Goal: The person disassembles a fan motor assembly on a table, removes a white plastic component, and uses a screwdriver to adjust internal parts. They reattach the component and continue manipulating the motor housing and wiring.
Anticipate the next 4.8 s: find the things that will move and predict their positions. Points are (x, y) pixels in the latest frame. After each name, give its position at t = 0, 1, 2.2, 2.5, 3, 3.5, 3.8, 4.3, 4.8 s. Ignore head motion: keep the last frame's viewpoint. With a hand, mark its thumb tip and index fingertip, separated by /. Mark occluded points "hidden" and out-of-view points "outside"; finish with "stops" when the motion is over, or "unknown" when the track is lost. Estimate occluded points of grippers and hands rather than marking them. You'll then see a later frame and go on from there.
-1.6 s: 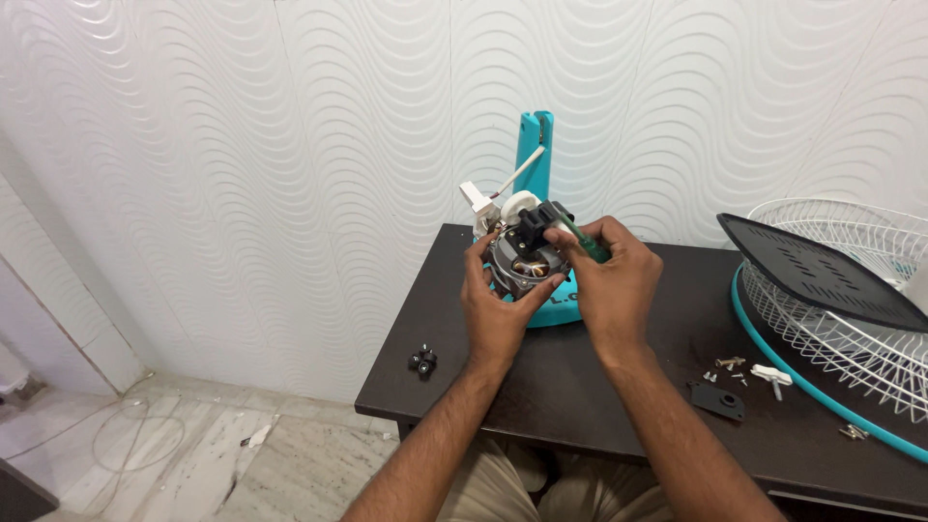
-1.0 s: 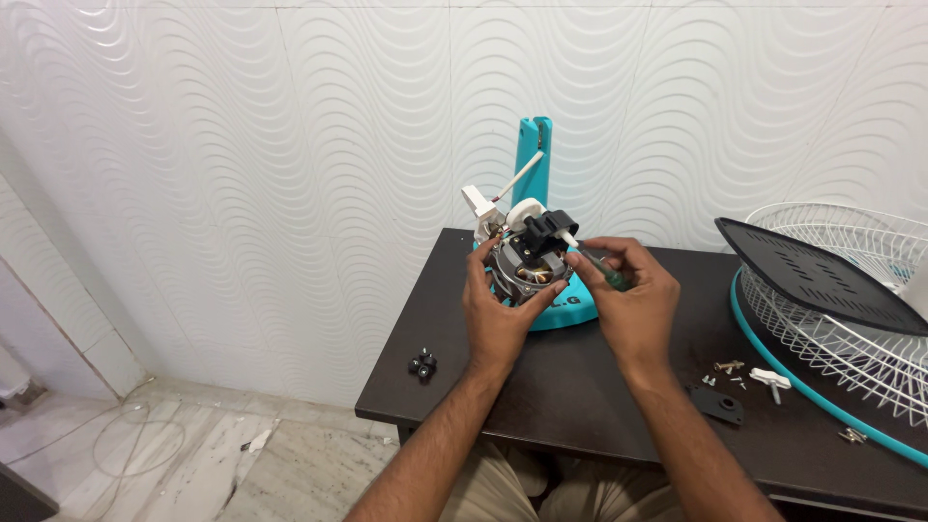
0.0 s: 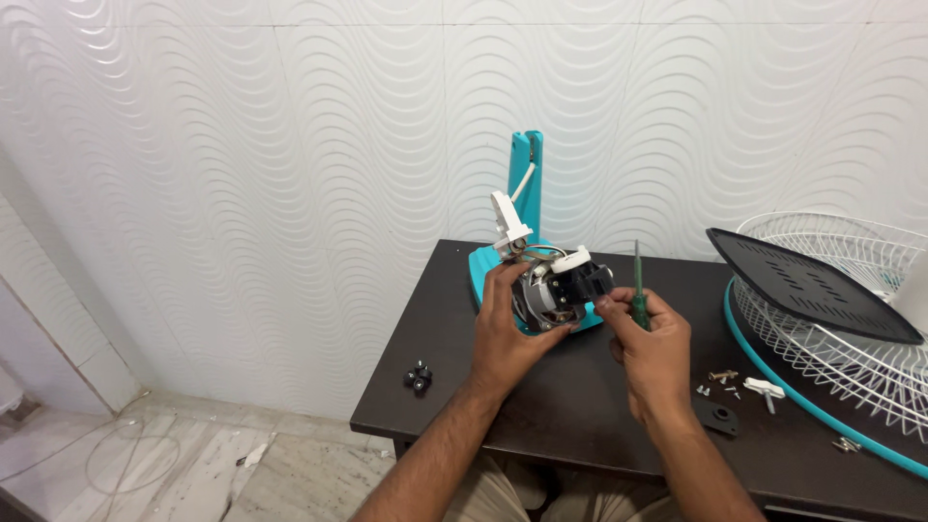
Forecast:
green screwdriver: (639, 293) (626, 281) (599, 339) (621, 313) (600, 300) (600, 294) (599, 291) (595, 289) (618, 323)
white plastic gear shaft: hidden hidden (577, 261) (585, 269) (576, 276) (573, 270) (570, 267) (565, 265) (551, 261)
right hand: (603, 300)/(604, 299) (620, 293)/(600, 306) (582, 341)/(585, 348) (580, 316)/(599, 281) (552, 308)/(571, 279) (546, 305)/(577, 278) (544, 301)/(576, 274) (541, 300)/(570, 274) (581, 324)/(595, 305)

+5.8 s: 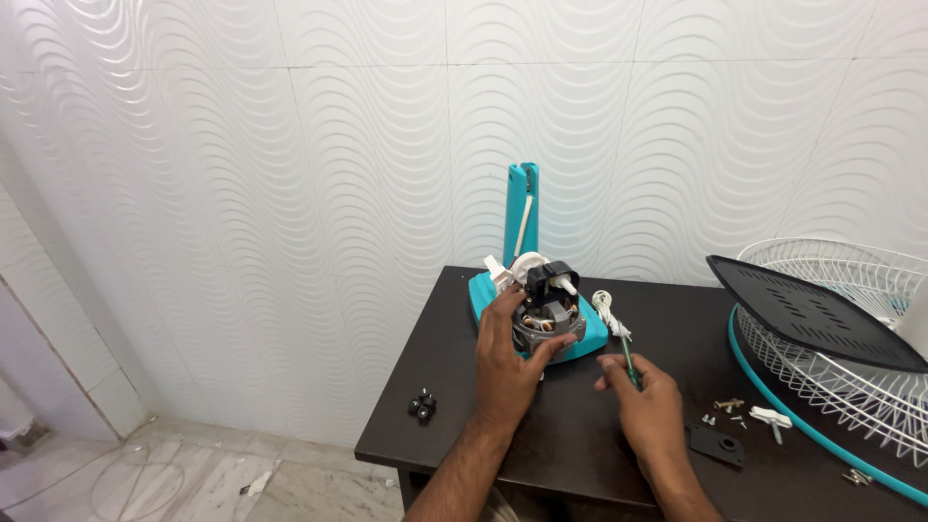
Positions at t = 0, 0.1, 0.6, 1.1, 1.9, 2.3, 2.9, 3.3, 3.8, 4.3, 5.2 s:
fan motor assembly: (545, 310) (544, 309) (541, 311) (551, 317) (567, 364) (570, 353) (564, 321) (583, 337) (651, 376) (622, 314) (582, 303)
green screwdriver: (629, 361) (629, 355) (607, 300) (619, 318) (678, 396) (686, 358) (641, 310) (633, 318) (741, 387) (734, 331) (642, 368)
white plastic gear shaft: (566, 284) (562, 281) (557, 290) (581, 302) (617, 379) (612, 354) (604, 318) (622, 342) (712, 400) (668, 299) (593, 277)
left hand: (572, 341)/(524, 290) (571, 340)/(527, 289) (564, 341)/(518, 293) (579, 357)/(536, 302) (595, 392)/(527, 341) (601, 382)/(535, 328) (592, 356)/(546, 292) (599, 372)/(554, 301) (669, 414)/(622, 339) (658, 357)/(588, 286) (605, 333)/(553, 282)
right hand: (609, 366)/(600, 365) (605, 354)/(596, 353) (571, 305)/(578, 273) (581, 313)/(591, 300) (622, 389)/(637, 375) (631, 366)/(634, 370) (587, 333)/(631, 293) (577, 343)/(611, 306) (659, 403)/(706, 349) (693, 327)/(692, 307) (633, 381)/(640, 363)

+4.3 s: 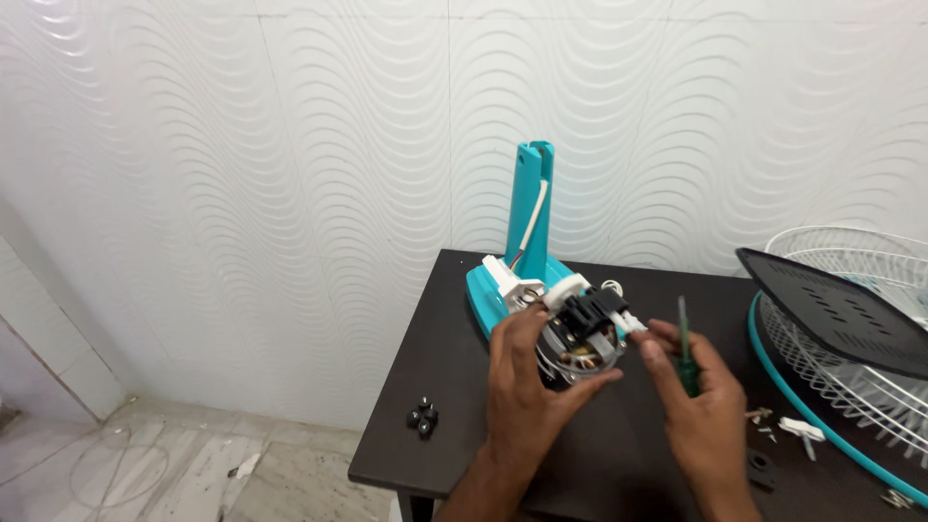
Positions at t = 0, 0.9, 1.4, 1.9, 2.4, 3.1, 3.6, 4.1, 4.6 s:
fan motor assembly: (579, 336) (543, 320) (544, 307) (540, 305) (535, 303) stops
green screwdriver: (686, 352) (623, 389) (627, 401) (625, 399) (609, 390) (585, 418) stops
white plastic gear shaft: (622, 320) (554, 294) (558, 274) (554, 273) (549, 270) stops
left hand: (615, 377)/(543, 311) (567, 350)/(514, 300) (562, 326)/(523, 276) (556, 320)/(515, 275) (552, 318)/(510, 276) stops
right hand: (650, 345)/(649, 322) (598, 393)/(605, 372) (593, 399)/(587, 387) (595, 401)/(586, 381) (570, 417)/(581, 387) (551, 421)/(569, 389) (583, 407)/(601, 398) (564, 407)/(589, 384) (560, 414)/(586, 383)

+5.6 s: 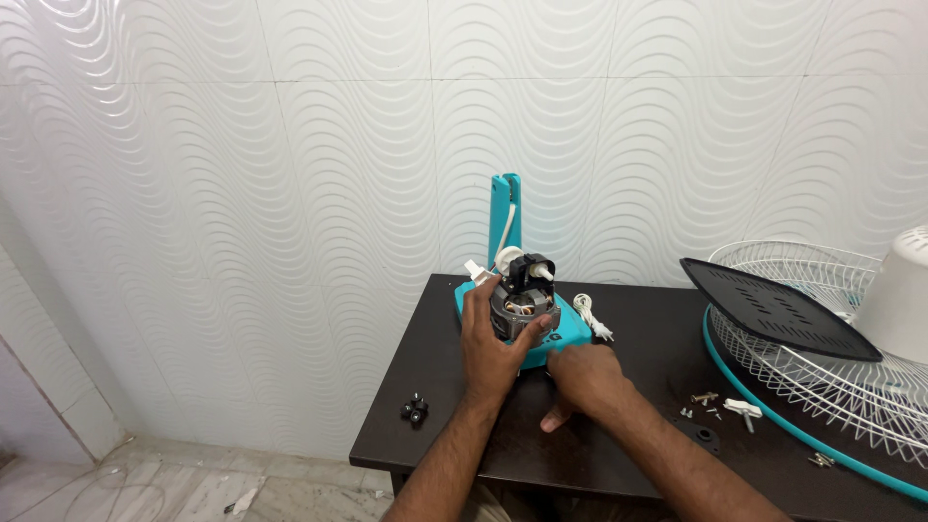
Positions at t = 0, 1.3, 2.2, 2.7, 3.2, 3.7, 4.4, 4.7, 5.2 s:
white plastic gear shaft: (539, 271) (544, 273) (543, 274) (544, 277) (544, 277) (556, 284) (620, 372) stops
right hand: (551, 435)/(570, 380) (577, 416)/(587, 401) (573, 377)/(593, 351) (550, 291)/(565, 277) (554, 281)/(559, 278) (574, 294)/(577, 287) (632, 380)/(640, 379) (626, 394)/(637, 389) (623, 392)/(633, 387)

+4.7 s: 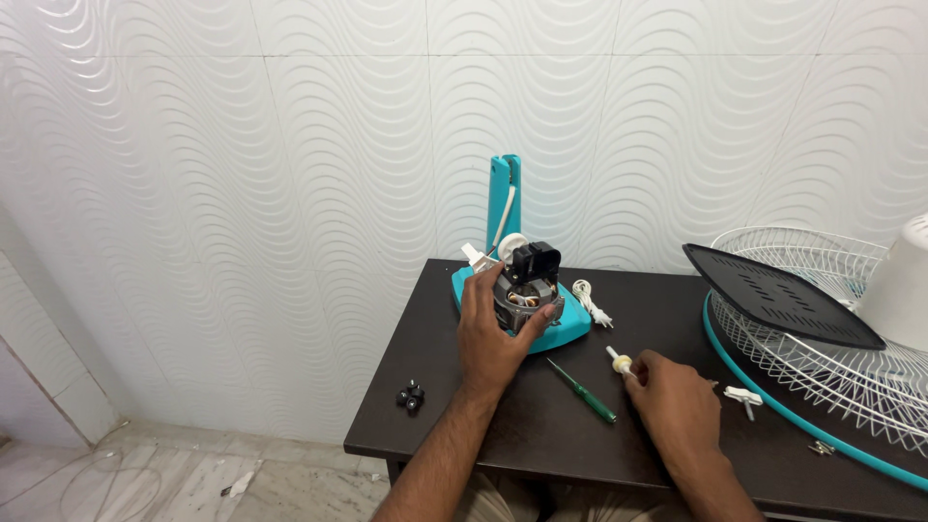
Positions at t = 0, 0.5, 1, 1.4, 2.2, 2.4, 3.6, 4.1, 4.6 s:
fan motor assembly: (526, 291) (526, 294) (526, 296) (536, 304) (546, 368) (539, 377) (533, 379) stops
white plastic gear shaft: (622, 364) (617, 360) (605, 355) stops
left hand: (554, 310)/(500, 264) (555, 311)/(502, 266) (554, 312)/(502, 268) (562, 333)/(517, 277) (542, 407)/(523, 340) (532, 411)/(525, 340) (549, 397)/(533, 354) (498, 346)/(484, 324) (497, 336)/(486, 310)
right hand: (626, 381)/(637, 377) (623, 379)/(633, 374) (631, 361)/(639, 354) (612, 299)/(601, 289) (548, 392)/(576, 351) (537, 399)/(567, 357) (540, 410)/(565, 368) stops

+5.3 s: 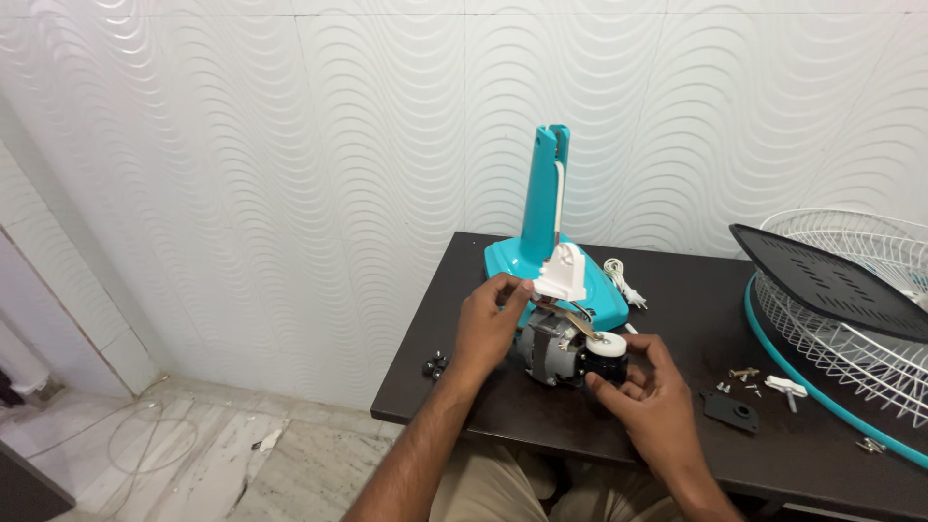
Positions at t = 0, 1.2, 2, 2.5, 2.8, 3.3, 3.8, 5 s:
left hand: (530, 281)/(530, 292) (564, 336)/(590, 318) (546, 292)/(542, 276) (542, 264)/(556, 256) (550, 261)/(556, 258) (546, 285)/(550, 267) (553, 287)/(548, 273) (562, 334)/(521, 289)

